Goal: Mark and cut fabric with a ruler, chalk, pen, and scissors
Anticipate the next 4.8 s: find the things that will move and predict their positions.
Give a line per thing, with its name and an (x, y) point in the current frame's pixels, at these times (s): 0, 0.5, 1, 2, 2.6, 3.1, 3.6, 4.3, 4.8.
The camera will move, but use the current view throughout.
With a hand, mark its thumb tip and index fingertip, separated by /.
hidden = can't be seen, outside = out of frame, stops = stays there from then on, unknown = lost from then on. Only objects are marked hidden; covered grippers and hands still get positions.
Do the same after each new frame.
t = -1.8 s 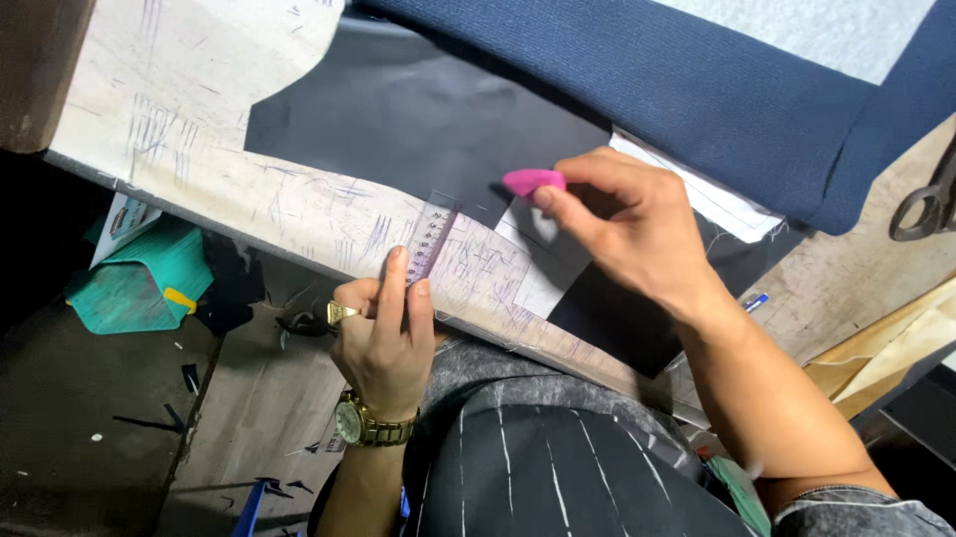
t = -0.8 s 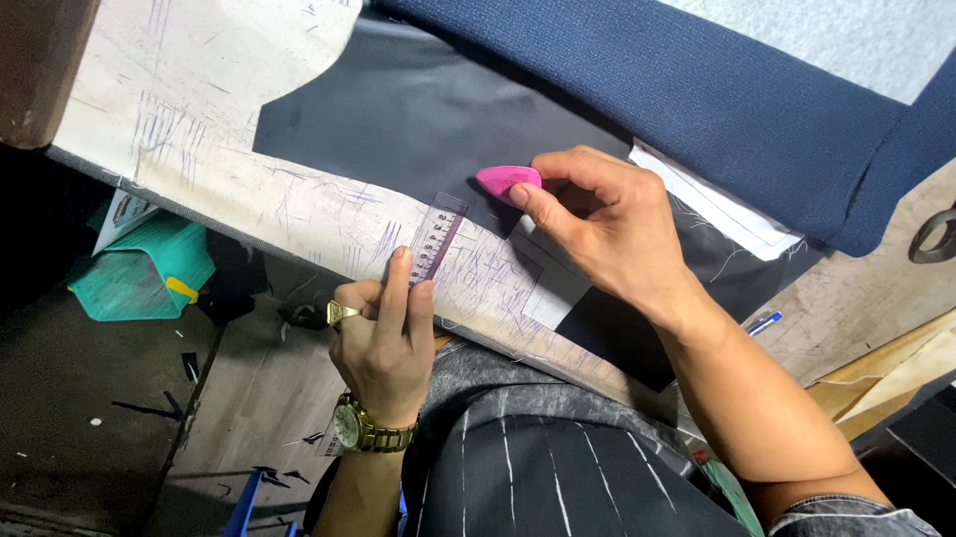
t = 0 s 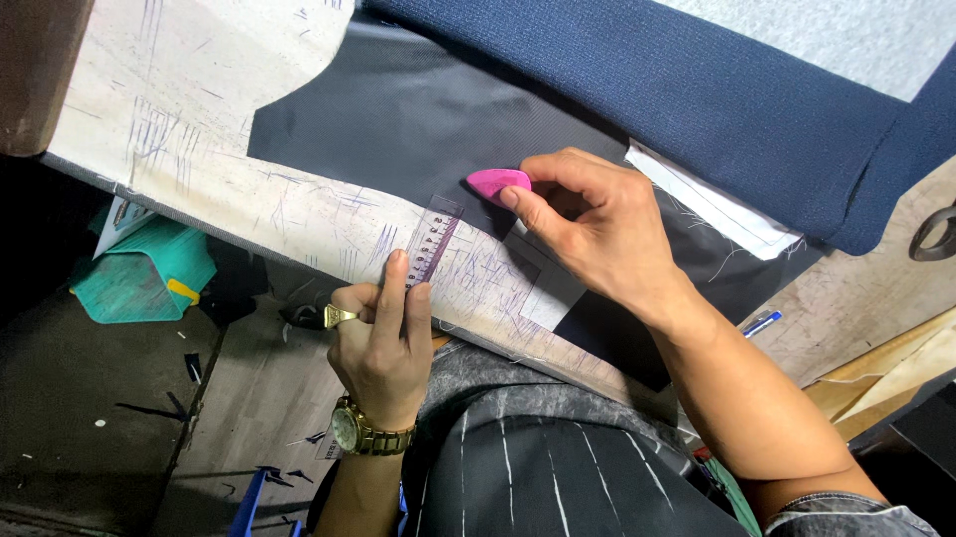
clear plastic ruler: (429, 246) (428, 246) (428, 245) (403, 234) (402, 234) (402, 233) (401, 234) (369, 221) (369, 221)
pink tailor's chalk: (499, 185) (497, 187) (468, 195) (484, 171) (468, 167) (464, 167) (424, 172) (455, 151) (428, 151)
left hand: (418, 284)/(401, 257) (416, 283)/(401, 258) (415, 284)/(399, 257) (396, 278)/(375, 250) (395, 275)/(372, 249) (395, 276)/(372, 250) (394, 276)/(371, 248) (366, 273)/(338, 239) (363, 270)/(338, 236)
right hand: (505, 188)/(507, 181) (505, 191)/(504, 183) (479, 206)/(471, 199) (491, 177)/(493, 169) (477, 174)/(478, 166) (473, 174)/(474, 165) (438, 180)/(433, 172) (458, 158)/(463, 153) (436, 158)/(437, 150)

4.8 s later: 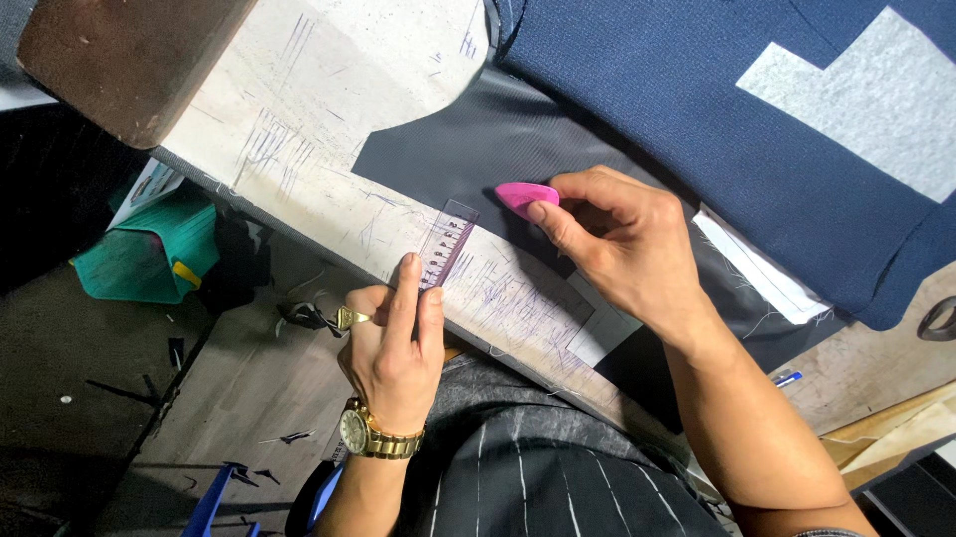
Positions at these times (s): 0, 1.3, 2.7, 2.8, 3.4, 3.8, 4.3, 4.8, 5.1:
clear plastic ruler: (444, 248) (410, 233) (408, 232) (408, 232) (409, 234) (409, 235) (409, 235) (408, 232) (375, 219)
pink tailor's chalk: (527, 197) (524, 185) (464, 173) (463, 173) (465, 174) (466, 173) (453, 175) (463, 179) (504, 154)
left hand: (430, 292)/(415, 260) (401, 277)/(381, 244) (398, 277)/(382, 244) (398, 278)/(382, 244) (397, 278)/(382, 245) (399, 278)/(383, 245) (398, 278)/(382, 245) (398, 278)/(380, 243) (370, 269)/(346, 229)
right hand: (533, 204)/(536, 197) (527, 192)/(529, 183) (468, 177)/(468, 169) (469, 178)/(468, 170) (471, 182)/(473, 172) (472, 178)/(472, 170) (460, 181)/(459, 171) (468, 190)/(466, 177) (507, 161)/(508, 156)

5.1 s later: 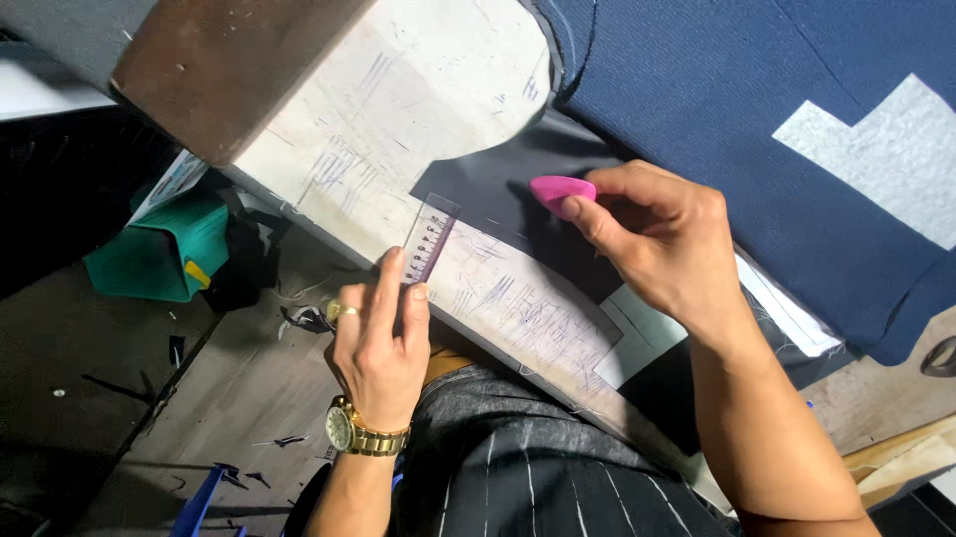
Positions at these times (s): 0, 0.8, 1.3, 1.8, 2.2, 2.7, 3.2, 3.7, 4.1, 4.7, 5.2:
clear plastic ruler: (426, 242) (427, 242) (427, 241) (427, 242) (427, 243) (427, 241) (391, 223) (388, 224) (388, 223) (386, 220) (404, 229)
pink tailor's chalk: (563, 192) (515, 191) (512, 192) (499, 189) (453, 191) (480, 193) (504, 176) (471, 170) (469, 167) (415, 171) (501, 112)
left hand: (417, 289)/(398, 251) (414, 285)/(401, 251) (414, 285)/(399, 251) (414, 283)/(400, 251) (415, 283)/(403, 253) (416, 282)/(403, 248) (382, 270)/(360, 235) (379, 269)/(356, 235) (378, 268)/(355, 234) (378, 265)/(354, 233) (395, 273)/(373, 240)
right hand: (565, 199)/(566, 194) (523, 196)/(524, 191) (515, 196)/(519, 189) (506, 196)/(505, 188) (464, 201)/(460, 191) (487, 209)/(485, 196) (505, 187)/(506, 174) (473, 185)/(465, 164) (472, 182)/(469, 166) (427, 189)/(424, 171) (502, 127)/(502, 119)

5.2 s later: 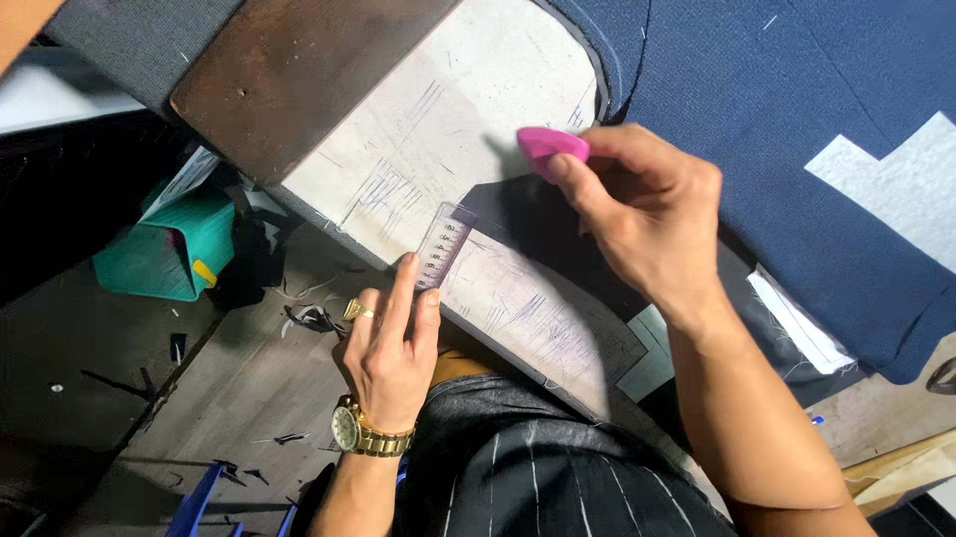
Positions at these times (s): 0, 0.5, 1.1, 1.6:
pink tailor's chalk: (553, 148) (540, 188) (503, 203) (550, 232)
right hand: (554, 162)/(553, 153) (542, 202)/(540, 193) (511, 221)/(506, 198) (552, 253)/(535, 229)

